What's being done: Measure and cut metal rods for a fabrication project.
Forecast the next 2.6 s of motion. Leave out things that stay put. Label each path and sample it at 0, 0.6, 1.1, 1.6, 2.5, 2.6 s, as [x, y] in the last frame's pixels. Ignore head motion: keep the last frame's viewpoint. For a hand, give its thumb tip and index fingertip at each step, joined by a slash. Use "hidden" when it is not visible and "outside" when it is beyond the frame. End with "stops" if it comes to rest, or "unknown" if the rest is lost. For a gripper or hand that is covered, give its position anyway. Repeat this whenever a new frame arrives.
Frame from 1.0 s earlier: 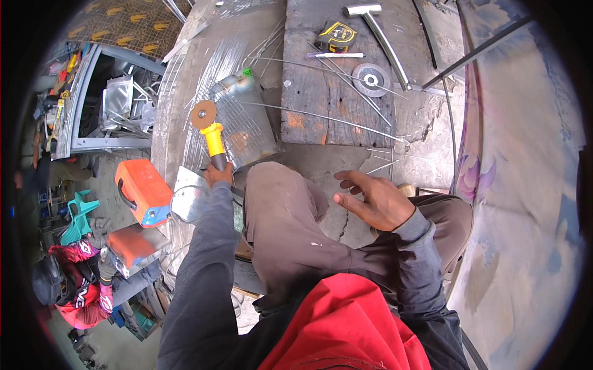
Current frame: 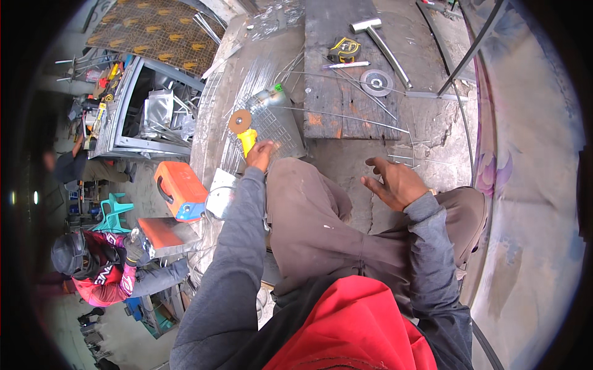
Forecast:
long thin metal rod: [334, 115] [311, 101] [328, 147] [345, 139] [355, 176] [354, 176]
left hand: [274, 144]/[269, 141] [259, 89]/[262, 90] [329, 146]/[323, 135] [342, 145]/[333, 134] [357, 203]/[361, 191] [356, 202]/[362, 191]
right hand: [367, 180]/[375, 166] [370, 180]/[378, 166] [366, 184]/[374, 169] [364, 183]/[373, 169] [406, 84]/[411, 83] [409, 81]/[415, 79]

